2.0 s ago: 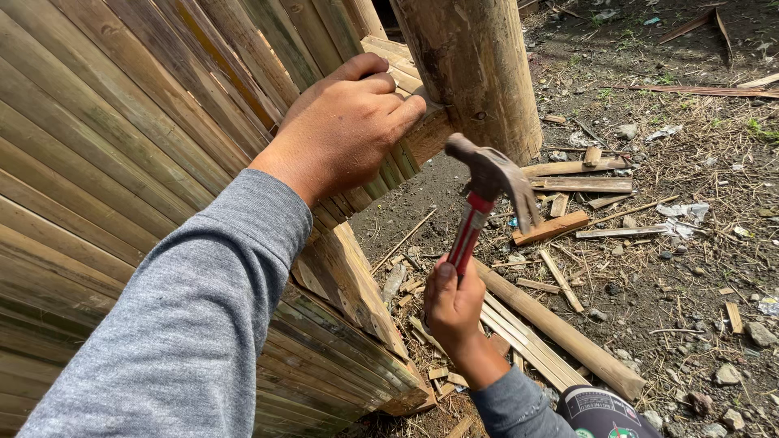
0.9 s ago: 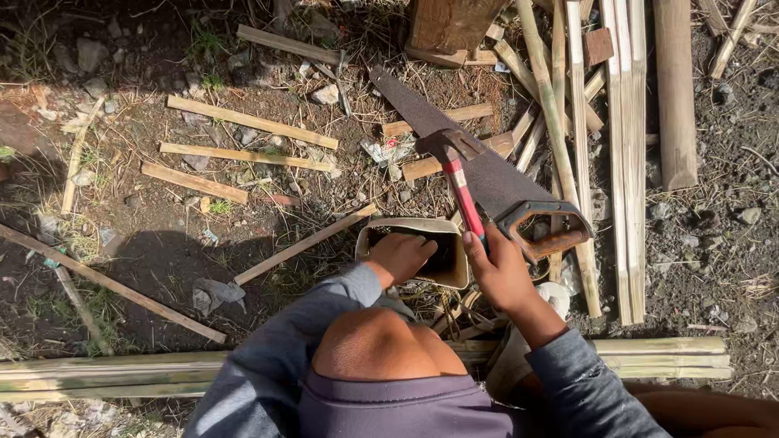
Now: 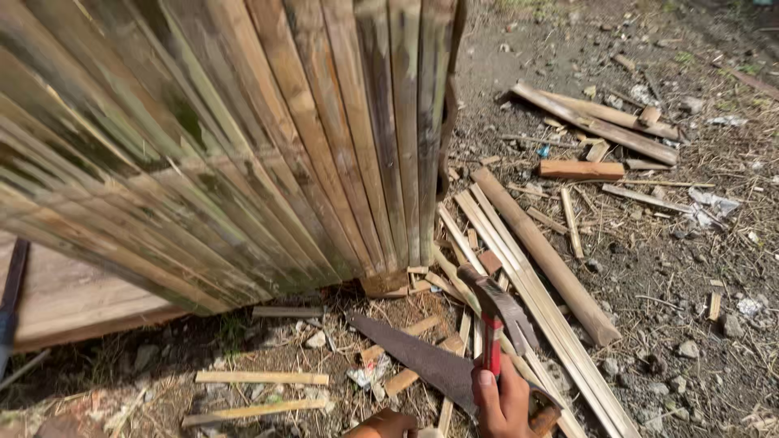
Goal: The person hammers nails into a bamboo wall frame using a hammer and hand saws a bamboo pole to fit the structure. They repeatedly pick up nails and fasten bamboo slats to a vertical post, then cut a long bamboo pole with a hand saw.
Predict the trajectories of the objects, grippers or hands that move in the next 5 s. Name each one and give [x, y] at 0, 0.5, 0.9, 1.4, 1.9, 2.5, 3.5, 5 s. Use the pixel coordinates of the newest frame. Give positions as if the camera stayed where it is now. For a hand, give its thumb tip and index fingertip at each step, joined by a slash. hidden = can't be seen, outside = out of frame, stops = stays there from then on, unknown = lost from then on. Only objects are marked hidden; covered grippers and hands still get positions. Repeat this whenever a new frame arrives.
red-handled claw hammer: [492, 335] outside outside outside hidden outside outside [471, 411]
right hand: [486, 354]/[478, 352] [683, 231]/[627, 182] [746, 133]/[665, 131] outside/[711, 132] outside/[626, 112] [686, 259]/[603, 201] outside/[665, 221] [451, 431]/outside

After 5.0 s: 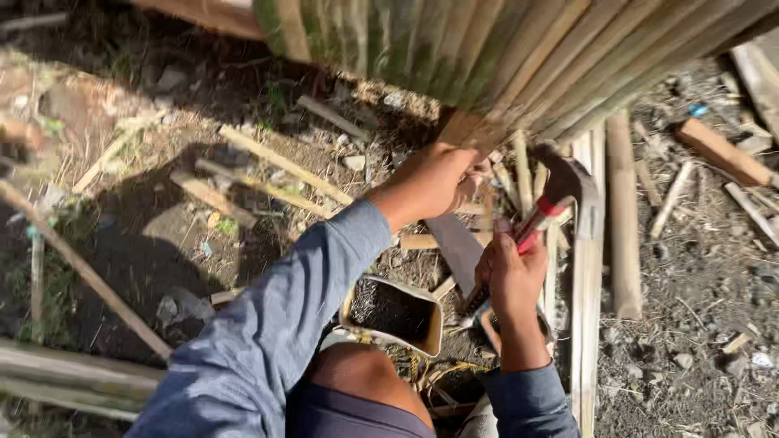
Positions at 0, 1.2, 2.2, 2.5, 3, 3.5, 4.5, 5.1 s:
red-handled claw hammer: [536, 223] [460, 267] [479, 291] [497, 292] [732, 311] outside outside outside
short bamboo slat: [262, 186] [288, 197] [541, 201] [564, 213] outside hidden hidden hidden
left hand: [471, 179]/[472, 174] [328, 220]/[335, 207] [374, 322]/[373, 326] [374, 312]/[377, 304] [515, 275]/[534, 267] unknown
right hand: [502, 230]/[505, 250] [444, 278]/[448, 291] [451, 291]/[448, 288] [469, 287]/[470, 280] [697, 262]/[691, 248] outside outside outside

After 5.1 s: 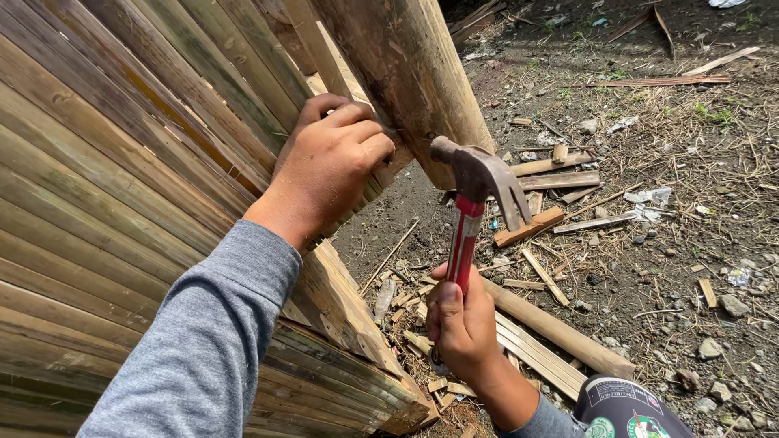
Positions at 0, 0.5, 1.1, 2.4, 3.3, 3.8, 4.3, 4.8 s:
red-handled claw hammer: [465, 231] [467, 254] [472, 276] [548, 370] [528, 324] [471, 281] [446, 377] outside
short bamboo slat: [326, 67] [333, 75] [367, 96] [332, 91] hidden hidden hidden hidden
left hand: [368, 151]/[384, 150] [370, 151]/[383, 157] [376, 135]/[376, 130] [366, 151]/[374, 153] [370, 149]/[375, 152] [372, 155]/[375, 156] [394, 426]/[397, 410] outside
right hand: [449, 290]/[435, 283] [441, 297]/[425, 302] [464, 323]/[449, 339] [476, 367]/[460, 348] [478, 330]/[459, 316] [446, 320]/[433, 315] [442, 413]/[445, 432] outside

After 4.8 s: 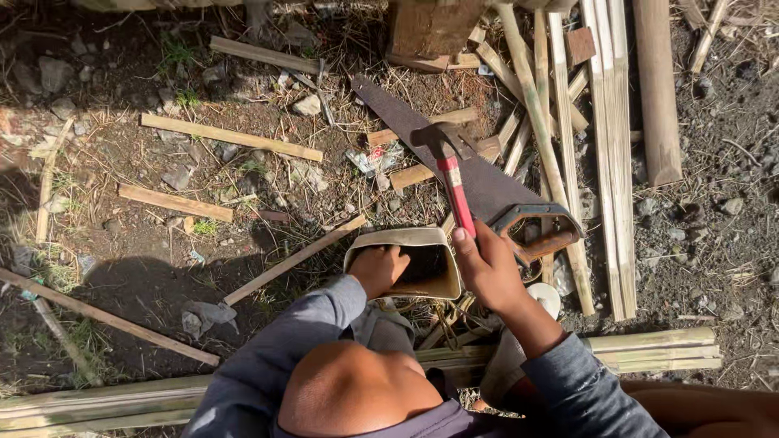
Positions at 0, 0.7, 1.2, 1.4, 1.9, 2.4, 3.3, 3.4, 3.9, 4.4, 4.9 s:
red-handled claw hammer: [456, 192] [481, 116] hidden hidden hidden hidden hidden hidden hidden hidden [441, 226]
left hand: [398, 262]/[396, 258] [387, 222]/[387, 223] unknown
right hand: [456, 229]/[460, 248] [484, 217]/[485, 193] outside unknown

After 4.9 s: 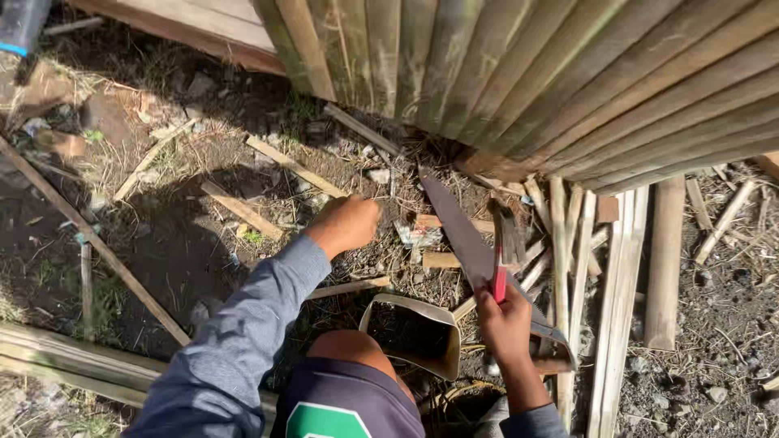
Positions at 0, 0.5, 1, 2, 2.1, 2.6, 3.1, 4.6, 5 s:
red-handled claw hammer: [500, 270] [490, 293] [536, 308] [776, 343] outside outside outside outside outside
short bamboo slat: [299, 169] [330, 186] [555, 210] outside outside hidden hidden hidden hidden
left hand: [372, 221]/[370, 221] [358, 202]/[365, 191] [520, 252]/[523, 243] [583, 297]/[597, 280] outside unknown
right hand: [483, 289]/[484, 293] [473, 307]/[482, 301] [499, 313]/[496, 308] [706, 313]/[696, 287] outside outside outside outside outside

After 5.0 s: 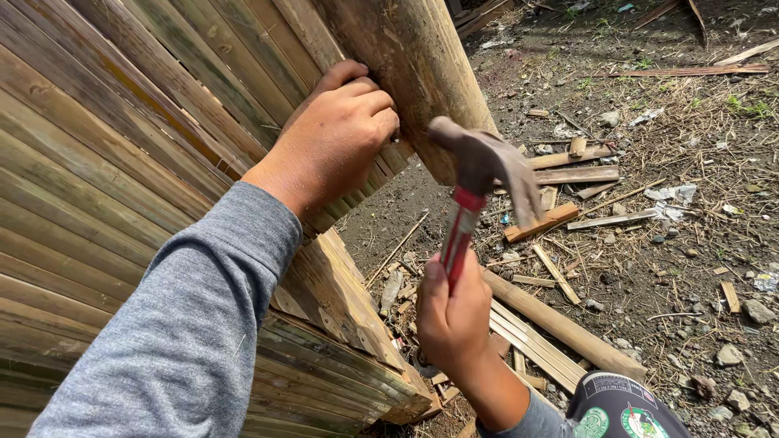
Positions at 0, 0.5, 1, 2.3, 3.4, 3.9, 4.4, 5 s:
red-handled claw hammer: [461, 229] [485, 213] [469, 218] [485, 165] outside [491, 272] [321, 37] outside
short bamboo slat: [324, 51] [316, 50] [312, 58] outside stops
left hand: [372, 124]/[386, 125] [374, 111]/[387, 103] [379, 114]/[387, 108] [362, 175]/[378, 151] outside [364, 371]/[377, 369] unknown
right hand: [434, 263]/[431, 274] [451, 262]/[450, 270] [445, 257]/[445, 262] [455, 217]/[455, 220] outside [496, 374]/[485, 348] [356, 207]/[352, 195] [290, 221]/[306, 186]

